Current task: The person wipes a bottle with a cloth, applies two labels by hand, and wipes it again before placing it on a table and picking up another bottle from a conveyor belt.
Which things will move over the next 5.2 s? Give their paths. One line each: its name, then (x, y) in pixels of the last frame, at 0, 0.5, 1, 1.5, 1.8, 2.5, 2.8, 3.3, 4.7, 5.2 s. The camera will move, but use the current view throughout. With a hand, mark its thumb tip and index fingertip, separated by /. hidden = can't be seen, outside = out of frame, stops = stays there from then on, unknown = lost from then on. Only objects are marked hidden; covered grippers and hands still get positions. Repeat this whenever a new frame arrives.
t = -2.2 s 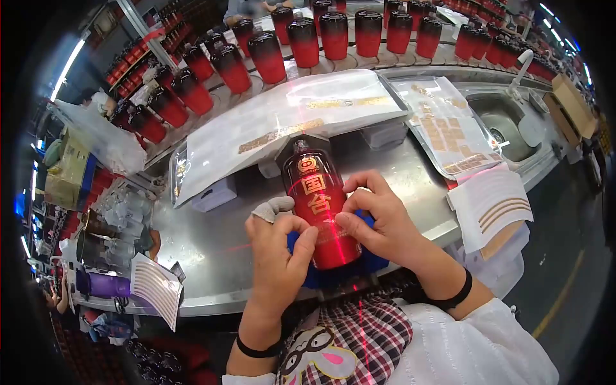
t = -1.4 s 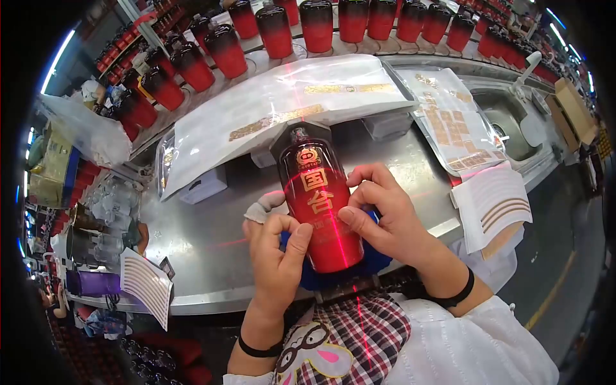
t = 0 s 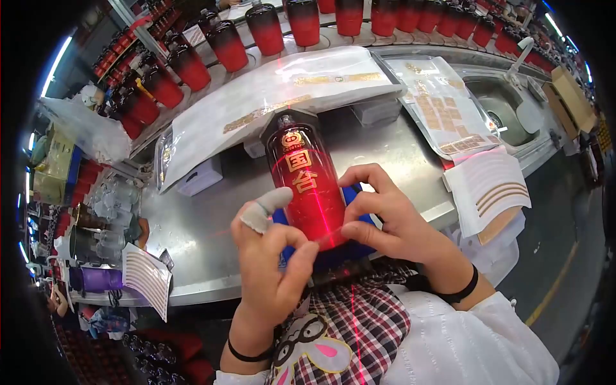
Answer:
small gold text decal: (329, 238) (319, 227) (321, 225) stops
left hand: (312, 248)/(302, 247) (300, 229)/(293, 232) (302, 228)/(294, 232) (312, 230)/(275, 194) (316, 231)/(277, 193) (320, 233)/(277, 191) (312, 231)/(275, 191) (302, 230)/(277, 191) (322, 249)/(304, 217) (321, 260)/(305, 229)
right hand: (344, 235)/(352, 224) (337, 221)/(348, 215) (341, 221)/(350, 218) (336, 230)/(352, 215) (337, 232)/(354, 214) (335, 233)/(354, 210) (335, 231)/(353, 211) (338, 228)/(353, 210) (354, 211)/(360, 199) (362, 196)/(367, 189)

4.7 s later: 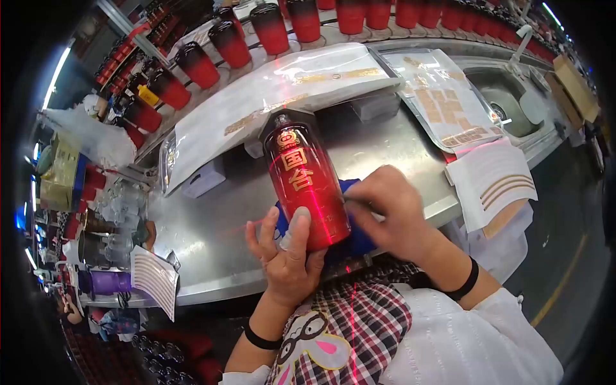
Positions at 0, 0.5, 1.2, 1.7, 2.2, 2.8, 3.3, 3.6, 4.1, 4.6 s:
gold patterned band label with round emblem: (337, 76) (337, 76) (337, 76) (337, 75) (343, 71) (359, 51) (320, 63) (336, 71) (330, 172) (314, 211)
dark green scraper: (358, 210) (368, 199) hidden hidden hidden hidden hidden hidden hidden hidden
left hand: (321, 246)/(301, 214) (320, 257)/(303, 226) (312, 257)/(302, 228) (312, 254)/(299, 220) (258, 192)/(253, 160) (241, 182)/(240, 164) (336, 68)/(322, 68) (362, 71)/(357, 87) (349, 199)/(347, 159) (277, 223)/(278, 221)
right hand: (350, 206)/(354, 194) (358, 192)/(363, 184) (377, 65)/(374, 64) (374, 60)/(385, 59) (366, 53)/(388, 50) (361, 35)/(363, 33) (333, 70)/(337, 57) (368, 133)/(369, 105) (369, 196)/(368, 183) (348, 212)/(357, 203)

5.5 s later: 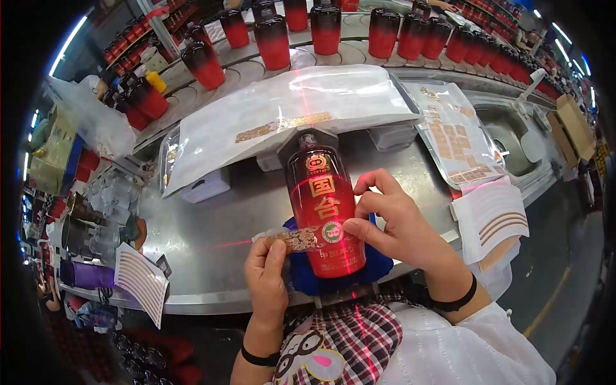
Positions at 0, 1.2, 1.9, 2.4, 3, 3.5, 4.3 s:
small gold text decal: (336, 252) (336, 252) (337, 254) (337, 253) (339, 251) (337, 252) (355, 252)
gold patterned band label with round emblem: (325, 234) (333, 232) (334, 233) (334, 233) (334, 232) (333, 233) (341, 232)
left hand: (278, 242)/(286, 237) (289, 241)/(263, 213) (319, 233)/(292, 200) (314, 234)/(290, 199) (329, 226)/(292, 197) (324, 239)/(291, 197) (334, 261)/(291, 201)
right hand: (346, 230)/(362, 221) (349, 230)/(363, 222) (355, 229)/(365, 221) (375, 214)/(382, 208) (347, 232)/(366, 219) (344, 235)/(365, 218) (352, 229)/(365, 214)

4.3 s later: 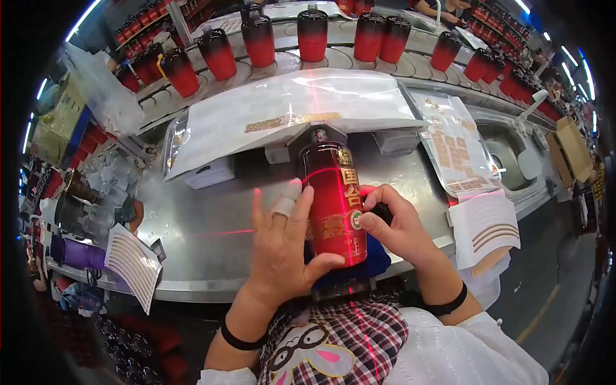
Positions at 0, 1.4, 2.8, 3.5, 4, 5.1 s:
red and black bottle: (332, 202) (334, 204) (339, 204) (346, 195) stops
small gold text decal: (357, 244) (331, 247) hidden hidden hidden hidden
gold patterned band label with round emblem: (346, 223) (333, 225) (344, 223) (349, 222) (353, 220) (327, 232)
dark green scraper: (381, 213) (386, 220) (377, 222) (392, 207) (377, 243) (381, 216)
left hand: (340, 250)/(302, 188) (349, 262)/(310, 207) (348, 260)/(318, 208) (365, 259)/(379, 219) (349, 258)/(338, 212) (349, 259)/(372, 218)
right hand: (358, 221)/(369, 210) (363, 230)/(374, 211) (376, 207)/(377, 197) (387, 207)/(393, 194) (382, 250)/(385, 238) (383, 206)/(380, 200)

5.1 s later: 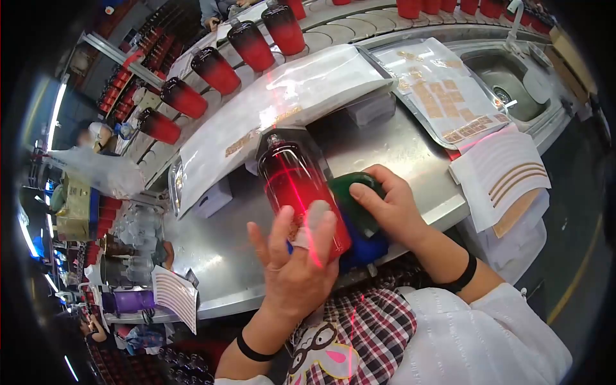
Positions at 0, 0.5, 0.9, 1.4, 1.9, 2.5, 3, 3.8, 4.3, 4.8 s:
gold patterned band label with round emblem: (293, 234) (301, 225) (309, 222) (311, 222) (299, 224) (311, 220) (310, 223) (314, 220) (300, 229) (303, 225)
dark green scraper: (356, 200) (358, 206) (360, 210) (362, 217) (352, 219) (353, 220) (354, 211) (352, 205) (310, 211) (312, 172)
left hand: (331, 252)/(328, 211) (307, 242)/(263, 198) (300, 220)/(263, 190) (302, 217)/(260, 187) (309, 214)/(261, 185) (304, 217)/(263, 186) (297, 219)/(262, 186) (336, 257)/(303, 219) (332, 257)/(264, 218) (331, 254)/(260, 214)
right hand: (352, 190)/(353, 183) (347, 232)/(317, 216) (352, 217)/(333, 189) (357, 207)/(346, 193) (345, 205)/(334, 193) (349, 203)/(339, 192) (350, 202)/(343, 183) (345, 198)/(348, 178) (314, 217)/(310, 200) (312, 191)/(312, 172)

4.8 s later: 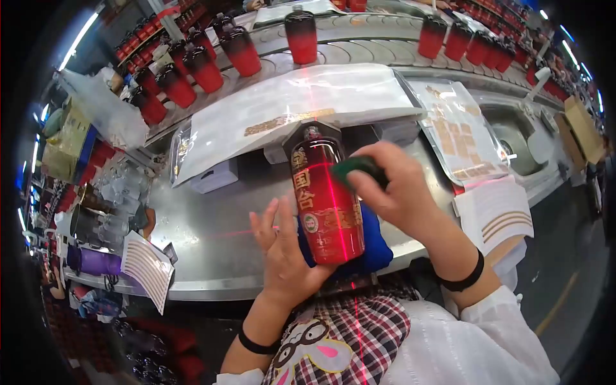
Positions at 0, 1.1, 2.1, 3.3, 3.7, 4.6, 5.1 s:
small gold text decal: (322, 244) hidden hidden (344, 226) hidden hidden hidden
gold patterned band label with round emblem: (325, 220) (335, 218) (336, 212) (333, 207) (347, 209) (324, 216) (322, 215)
dark green scraper: (357, 171) (324, 278) (369, 241) hidden hidden hidden hidden
thin curved gold strip: (503, 216) (503, 216) (503, 216) (503, 216) (466, 226) (343, 249) (346, 247)
left hand: (343, 256)/(287, 200) (339, 254)/(277, 204) (342, 253)/(288, 206) (348, 256)/(288, 207) (344, 255)/(308, 213) (309, 261)/(307, 262) (310, 251)/(290, 226)
right hand: (353, 188)/(356, 171) (337, 284)/(325, 273) (367, 249)/(364, 223) (504, 234)/(506, 231) (485, 226)/(487, 226) (355, 258)/(363, 252) (356, 251)/(365, 248)

